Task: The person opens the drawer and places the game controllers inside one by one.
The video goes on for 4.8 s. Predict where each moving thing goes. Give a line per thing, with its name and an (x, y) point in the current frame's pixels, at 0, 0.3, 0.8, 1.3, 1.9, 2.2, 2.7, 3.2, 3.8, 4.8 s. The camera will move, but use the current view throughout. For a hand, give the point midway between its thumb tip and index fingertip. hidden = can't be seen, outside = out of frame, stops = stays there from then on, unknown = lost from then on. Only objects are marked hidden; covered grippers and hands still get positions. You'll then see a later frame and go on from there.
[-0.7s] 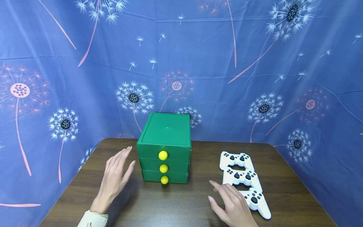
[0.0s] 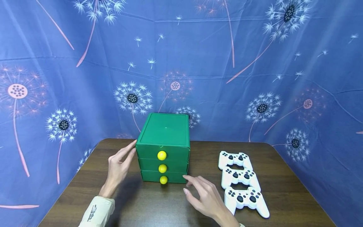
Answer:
green drawer with yellow knob: (163, 153) (163, 153) (163, 153) (163, 152) (163, 154) (162, 155) (161, 159) (161, 163) (160, 166) (159, 172)
right hand: (187, 184) (180, 176) (166, 160) (161, 157) (161, 159) (160, 161) (159, 166) (158, 170) (157, 174) (157, 182)

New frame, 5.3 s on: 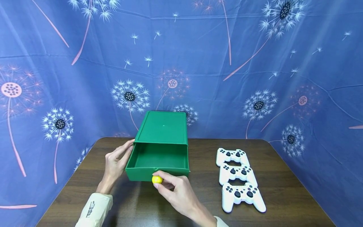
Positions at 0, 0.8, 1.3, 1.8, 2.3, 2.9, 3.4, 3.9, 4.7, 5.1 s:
green drawer with yellow knob: (158, 172) (157, 176) (157, 178) stops
right hand: (156, 183) (156, 188) (155, 191) (154, 192) (155, 191) (167, 198) (183, 203) (204, 194) (237, 178) (245, 172)

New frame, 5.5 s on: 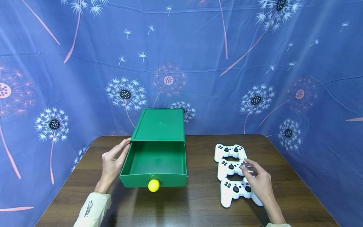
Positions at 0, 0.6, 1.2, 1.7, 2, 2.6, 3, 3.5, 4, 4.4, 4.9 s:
right hand: (248, 164) (251, 159) (253, 159) (253, 158) (253, 157) (252, 156) (251, 155) (249, 155) stops

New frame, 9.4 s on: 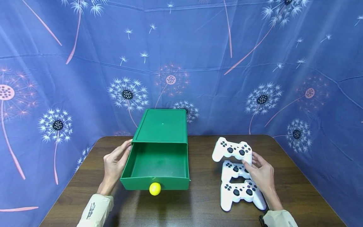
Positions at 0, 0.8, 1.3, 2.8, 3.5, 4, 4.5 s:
white game controller: (234, 149) (226, 148) (219, 148) (189, 153) (178, 157) (176, 157) (174, 157)
right hand: (254, 157) (245, 157) (239, 157) (213, 159) (202, 160) (199, 160) (194, 161)

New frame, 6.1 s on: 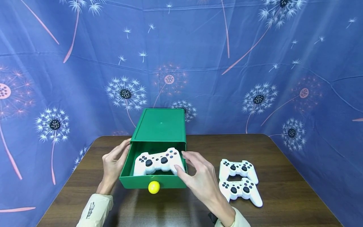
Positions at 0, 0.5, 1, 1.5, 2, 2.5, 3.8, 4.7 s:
green drawer with yellow knob: (154, 179) (154, 179) (154, 179) (154, 179) (154, 178) (154, 176) (156, 163) (157, 155)
right hand: (181, 161) (185, 166) (164, 193) (154, 195) (151, 192) (152, 188) (155, 172) (155, 163)

